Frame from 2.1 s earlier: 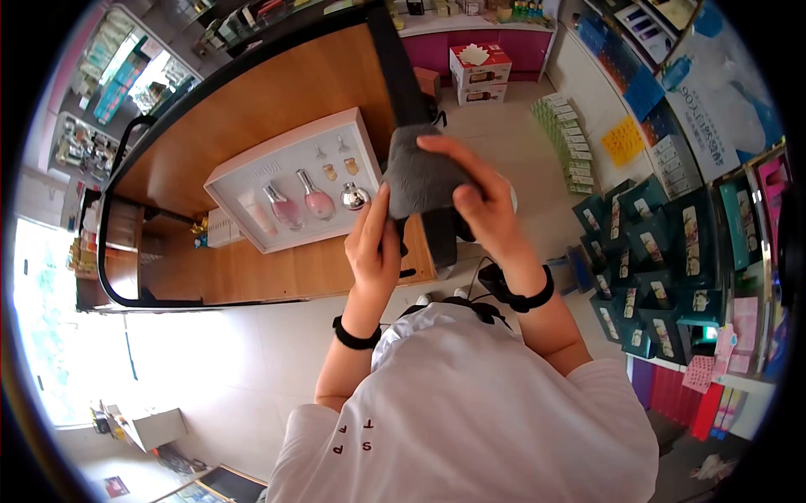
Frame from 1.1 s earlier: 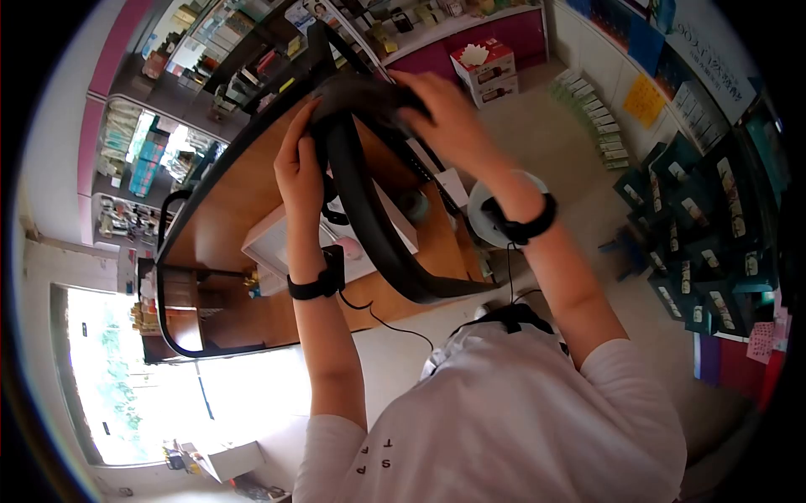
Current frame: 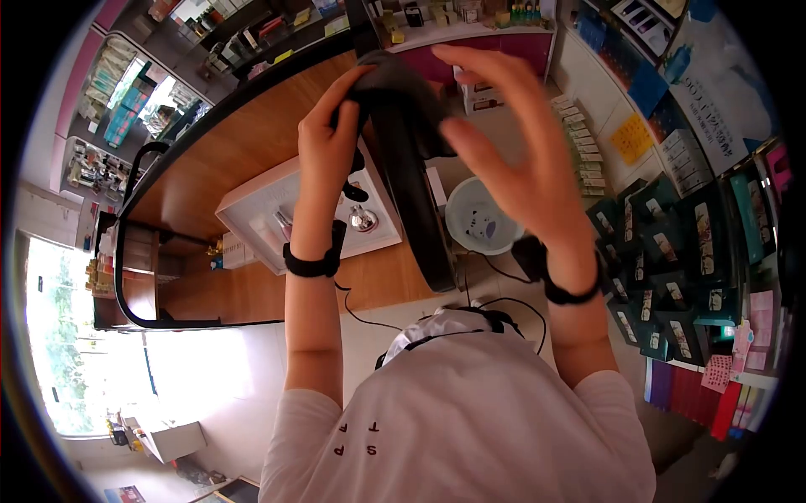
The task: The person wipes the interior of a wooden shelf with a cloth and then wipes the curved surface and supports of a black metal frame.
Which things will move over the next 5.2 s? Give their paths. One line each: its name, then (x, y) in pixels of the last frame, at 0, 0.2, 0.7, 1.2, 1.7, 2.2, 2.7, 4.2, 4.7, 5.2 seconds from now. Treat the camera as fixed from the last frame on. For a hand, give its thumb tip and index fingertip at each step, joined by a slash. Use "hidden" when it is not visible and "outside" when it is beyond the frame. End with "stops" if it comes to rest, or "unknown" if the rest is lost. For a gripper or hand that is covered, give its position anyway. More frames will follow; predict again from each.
dark gray cloth: (397, 83) (374, 58) (375, 46) (377, 53) (371, 35) (368, 52) (379, 86) (449, 302) (430, 301) (402, 294)
left hand: (350, 97)/(367, 66) (344, 75)/(357, 47) (349, 55)/(360, 32) (354, 77)/(353, 49) (351, 65)/(346, 38) (352, 95)/(346, 71) (358, 136)/(349, 106) (425, 314)/(431, 293) (420, 316)/(423, 300) (380, 308)/(393, 285)
right hand: (457, 122)/(450, 51) (386, 73)/(386, 40) (393, 52)/(388, 34) (404, 76)/(404, 52) (393, 34)/(387, 14) (388, 54)/(372, 40) (404, 94)/(387, 68) (481, 314)/(462, 298) (451, 318)/(438, 297) (415, 313)/(416, 285)

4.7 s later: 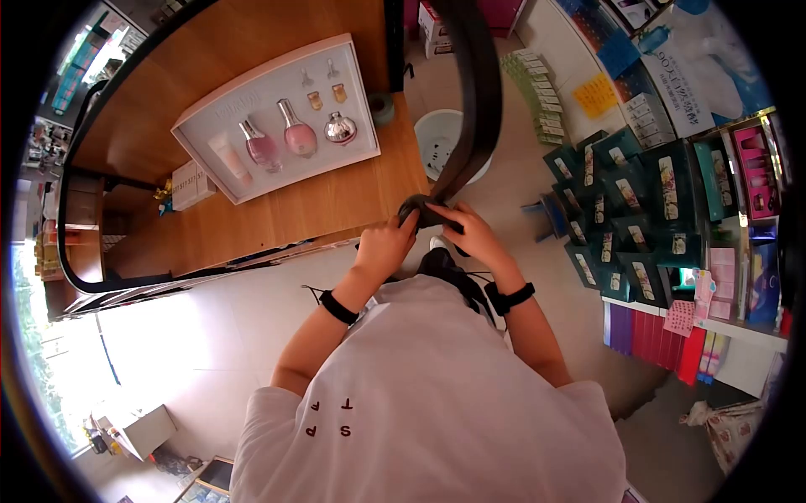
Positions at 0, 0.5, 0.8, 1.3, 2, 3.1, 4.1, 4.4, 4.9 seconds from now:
dark gray cloth: (422, 210) (382, 211) (317, 220) (303, 224) (410, 194) (399, 175) (303, 223) (360, 210) (417, 206)
left hand: (411, 229)/(415, 209) (358, 228)/(374, 200) (304, 242)/(306, 215) (296, 245)/(293, 218) (400, 212)/(407, 184) (390, 195)/(392, 162) (305, 237)/(293, 213) (354, 227)/(352, 199) (407, 226)/(412, 195)
right hand: (445, 229)/(432, 205) (396, 233)/(397, 201) (339, 237)/(329, 208) (317, 236)/(307, 208) (410, 221)/(423, 190) (397, 197)/(410, 170) (317, 241)/(309, 212) (373, 235)/(370, 201) (424, 232)/(422, 196)

